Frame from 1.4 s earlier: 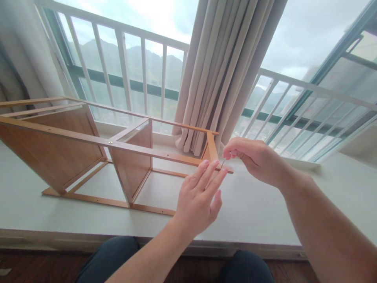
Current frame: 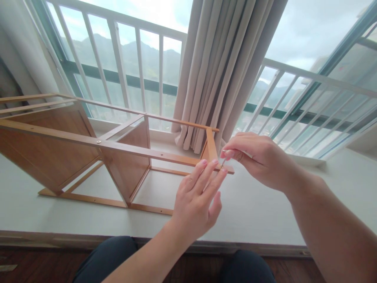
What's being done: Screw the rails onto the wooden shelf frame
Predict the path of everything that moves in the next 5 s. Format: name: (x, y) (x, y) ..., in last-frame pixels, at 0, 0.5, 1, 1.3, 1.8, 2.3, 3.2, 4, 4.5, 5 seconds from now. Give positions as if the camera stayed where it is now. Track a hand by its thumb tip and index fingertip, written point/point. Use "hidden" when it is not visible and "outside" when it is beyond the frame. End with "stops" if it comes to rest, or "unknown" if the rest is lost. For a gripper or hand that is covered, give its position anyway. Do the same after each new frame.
small metal hex key: (227, 156) (224, 159) (224, 149) (224, 147) (223, 151) (241, 145) (228, 156) (226, 149) stops
right hand: (226, 152)/(225, 160) (222, 151)/(230, 164) (224, 150)/(238, 165) (227, 150)/(242, 164) (229, 148)/(243, 163) (232, 145)/(237, 156) (229, 155)/(230, 161) (228, 154)/(247, 164) stops

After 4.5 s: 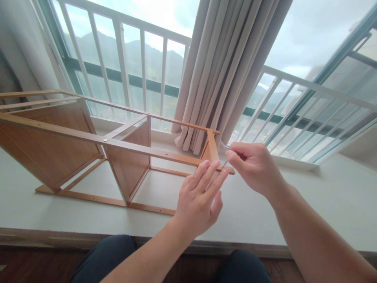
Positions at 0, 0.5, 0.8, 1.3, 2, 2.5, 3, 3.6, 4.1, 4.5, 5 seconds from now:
small metal hex key: (229, 149) (229, 148) (232, 147) (234, 151) (231, 157) (229, 155) (228, 155) (228, 154) (227, 150) stops
right hand: (229, 154)/(248, 165) (231, 154)/(248, 166) (233, 153)/(250, 165) (232, 151)/(240, 166) (230, 159)/(236, 169) (227, 157)/(236, 170) (226, 158)/(241, 169) (225, 156)/(243, 169) (225, 155)/(243, 169) (226, 155)/(244, 171) (228, 154)/(246, 171)

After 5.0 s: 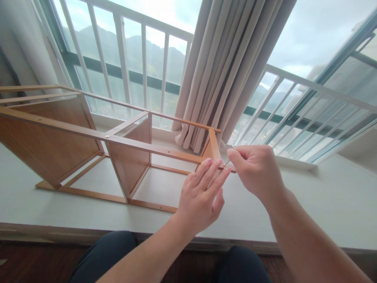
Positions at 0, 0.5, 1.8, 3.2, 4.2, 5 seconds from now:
small metal hex key: (232, 148) (236, 151) (229, 156) (226, 149) (238, 159) (238, 158)
right hand: (231, 153)/(248, 169) (232, 151)/(243, 168) (227, 153)/(237, 166) (224, 150)/(236, 171) stops

